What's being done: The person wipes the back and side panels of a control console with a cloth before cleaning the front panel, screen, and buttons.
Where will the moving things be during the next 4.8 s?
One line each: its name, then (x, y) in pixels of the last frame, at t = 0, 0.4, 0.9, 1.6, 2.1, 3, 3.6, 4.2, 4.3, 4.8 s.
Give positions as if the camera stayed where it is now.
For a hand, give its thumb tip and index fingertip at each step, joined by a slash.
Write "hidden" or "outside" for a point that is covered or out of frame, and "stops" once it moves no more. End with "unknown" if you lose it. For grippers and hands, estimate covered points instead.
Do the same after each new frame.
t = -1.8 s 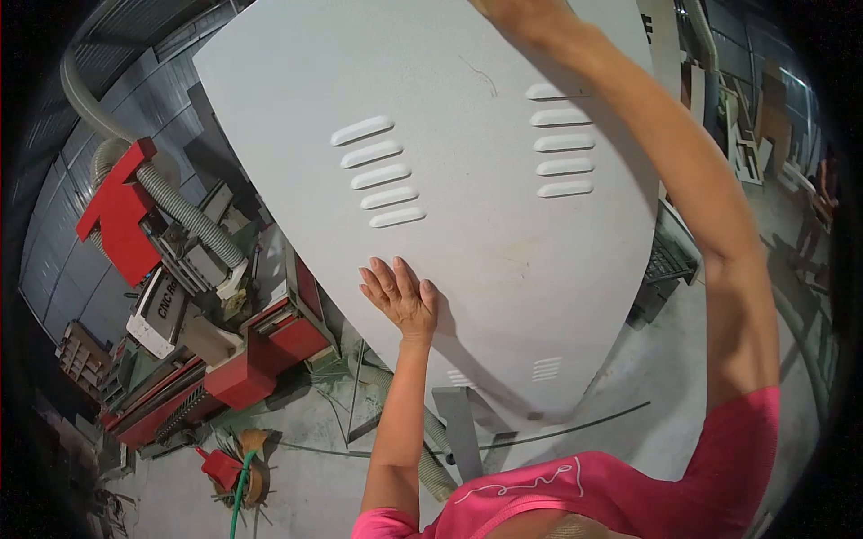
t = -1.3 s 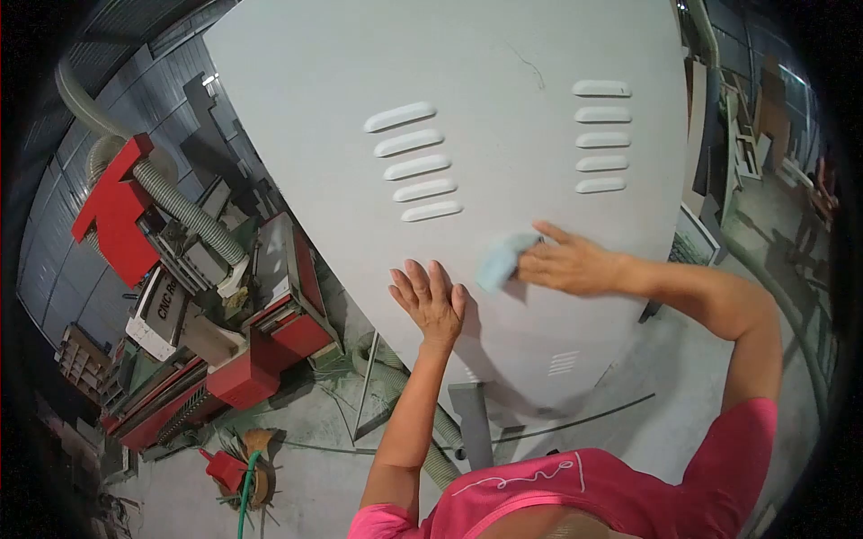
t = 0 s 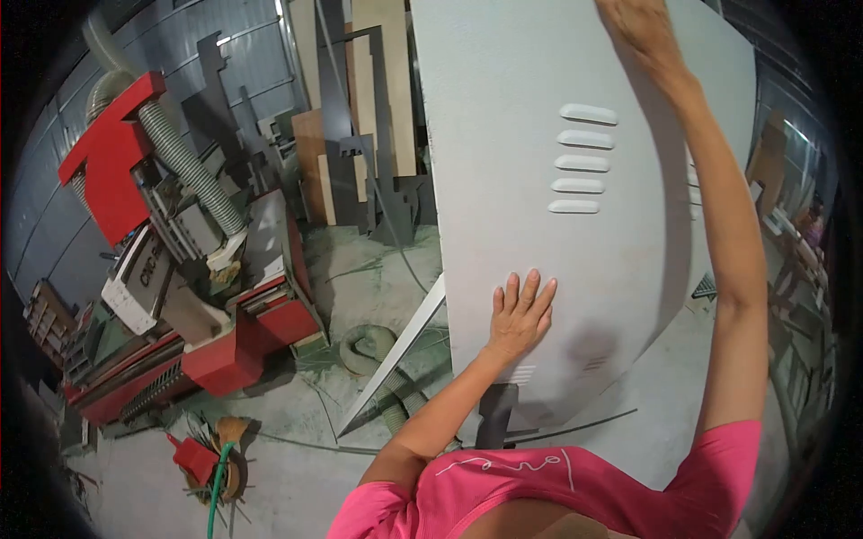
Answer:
light blue cleaning cloth: hidden (540, 117) (498, 65) (471, 279) outside (523, 303) (674, 389) (744, 417) (742, 399) (741, 265)
left hand: (546, 304)/(553, 280) (530, 325)/(543, 303) (487, 364)/(488, 350) (474, 332)/(481, 333) (473, 335)/(478, 335) (458, 318)/(470, 310) (705, 293)/(710, 277) (717, 266)/(709, 243) (712, 265)/(708, 244) (717, 261)/(715, 244)
right hand: outside (556, 169)/(550, 141) (530, 105)/(509, 83) (505, 296)/(489, 292) outside (536, 322)/(524, 315) (671, 401)/(677, 386) (748, 419)/(747, 414) (747, 399)/(745, 394) (746, 274)/(743, 263)

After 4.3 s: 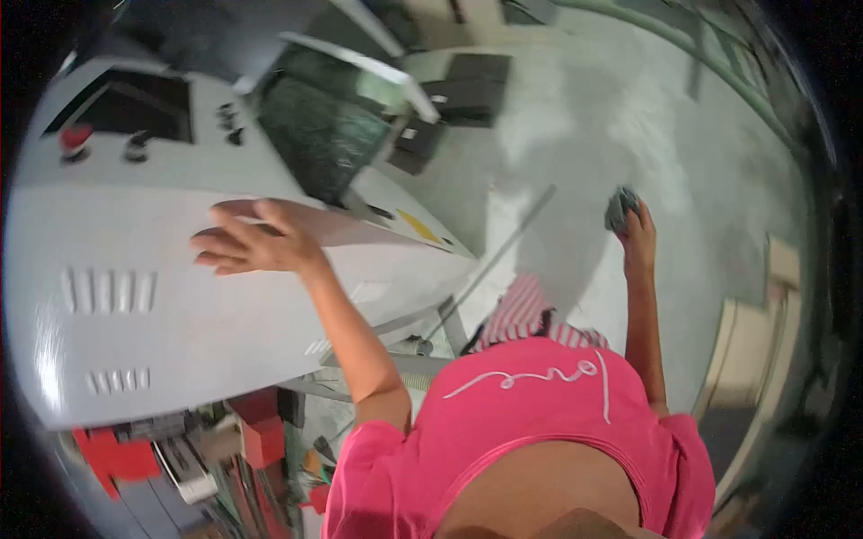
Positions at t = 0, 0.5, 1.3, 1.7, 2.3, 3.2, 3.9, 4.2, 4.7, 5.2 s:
light blue cleaning cloth: (619, 209) (421, 33) (85, 171) hidden hidden hidden hidden hidden hidden hidden
left hand: (261, 200)/(214, 209) (251, 197)/(208, 214) (254, 191)/(215, 230) (252, 190)/(214, 227) (252, 186)/(219, 237) (251, 188)/(217, 234) (217, 177)/(195, 237) (216, 176)/(196, 237) (219, 186)/(205, 246) (227, 214)/(227, 248)
right hand: (628, 209)/(626, 193) (441, 37)/(427, 23) (114, 153)/(93, 163) unknown

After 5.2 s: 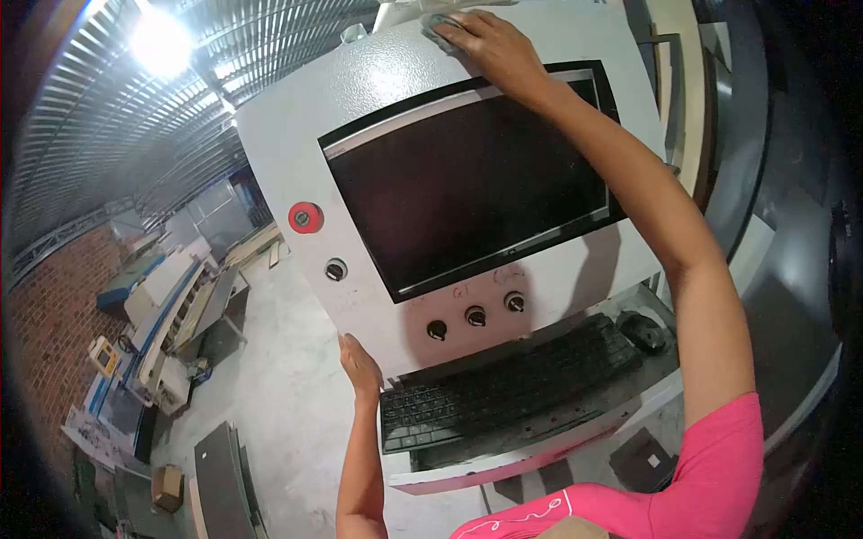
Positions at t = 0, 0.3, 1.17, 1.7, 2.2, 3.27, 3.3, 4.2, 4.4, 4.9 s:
light blue cleaning cloth: (441, 30) (454, 59) (528, 24) (566, 45) (577, 20) (653, 125) (655, 134) (612, 62) (637, 137) (634, 127)
right hand: (467, 48)/(432, 23) (474, 78)/(444, 53) (538, 49)/(525, 22) (576, 72)/(565, 47) (590, 42)/(578, 21) (668, 151)/(657, 127) (671, 161)/(659, 137) (616, 51)/(616, 50) (648, 135)/(641, 127) (604, 55)/(607, 50)

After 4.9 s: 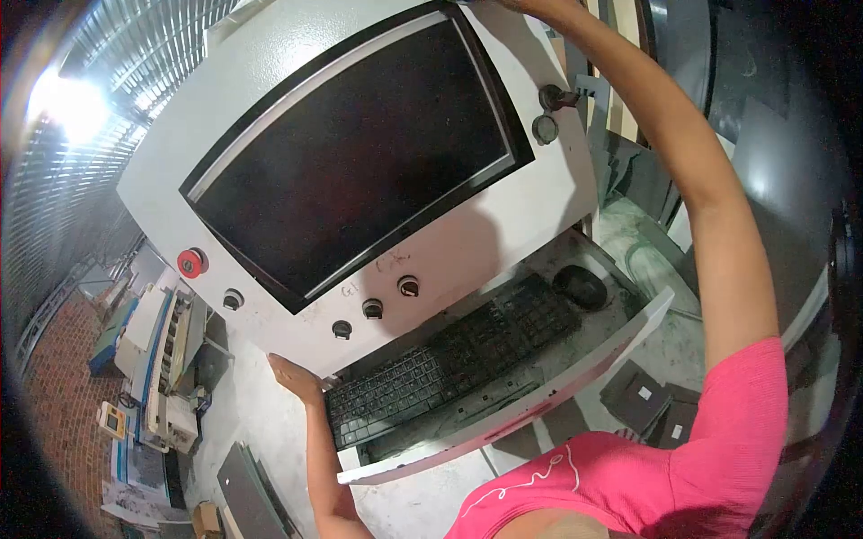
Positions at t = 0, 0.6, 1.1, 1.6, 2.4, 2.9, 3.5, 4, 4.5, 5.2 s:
light blue cleaning cloth: (513, 59) (508, 47) (594, 187) (568, 128) (528, 220) (492, 202) (287, 335) (270, 344) (264, 360) (322, 363)
left hand: (273, 355)/(274, 346) (274, 354)/(278, 344) (273, 356)/(283, 348) (273, 355)/(280, 346) (276, 354)/(282, 345) (275, 353)/(291, 341) (274, 351)/(279, 328) (272, 355)/(274, 332) (260, 364)/(283, 331) (278, 346)/(267, 325)
right hand: outside (524, 48)/(520, 39) (604, 190)/(605, 182) (573, 127)/(576, 115) (541, 216)/(538, 207) (505, 207)/(496, 188) (308, 342)/(290, 342) (288, 354)/(273, 352) (281, 374)/(268, 372) (340, 381)/(326, 376)

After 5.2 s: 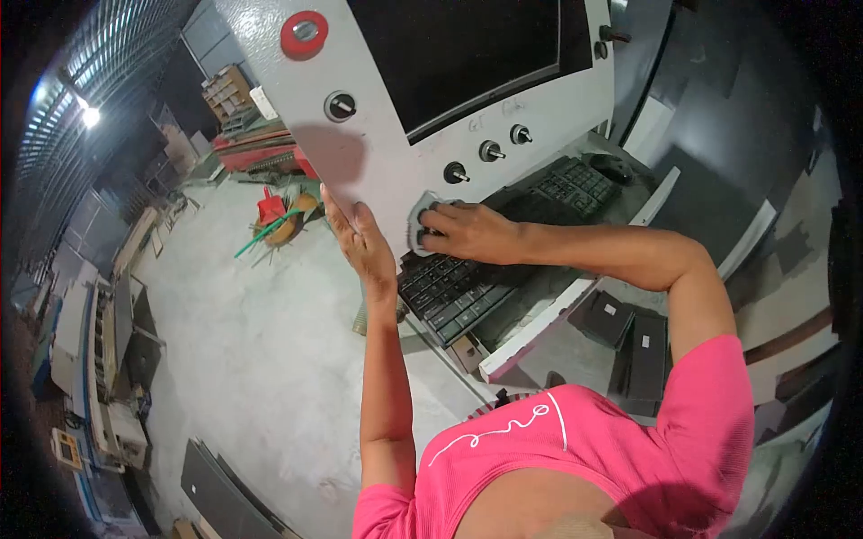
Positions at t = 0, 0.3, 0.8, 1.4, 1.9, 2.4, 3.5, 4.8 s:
light blue cleaning cloth: (422, 222) (476, 193) (479, 180) (570, 120) (616, 104) (562, 104) (562, 93) (473, 108)
right hand: (446, 244)/(432, 236) (494, 214)/(481, 208) (501, 196)/(484, 187) (578, 131)/(574, 118) (614, 104)/(620, 96) (560, 115)/(565, 98) (563, 97)/(563, 85) (490, 139)/(477, 125)

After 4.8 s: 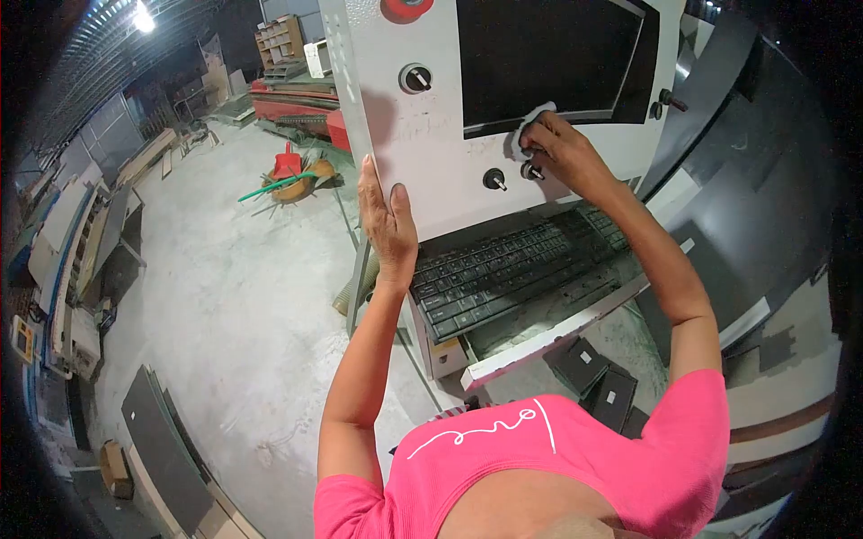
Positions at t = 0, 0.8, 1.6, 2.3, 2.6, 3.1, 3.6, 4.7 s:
light blue cleaning cloth: (531, 125) (377, 216) (423, 219) (381, 233) (363, 153) (366, 163) outside outside
right hand: (537, 159)/(530, 142) (398, 247)/(389, 240) (430, 241)/(421, 229) (584, 328)/(578, 325) (619, 368)/(612, 362) outside outside (334, 425)/(340, 419)

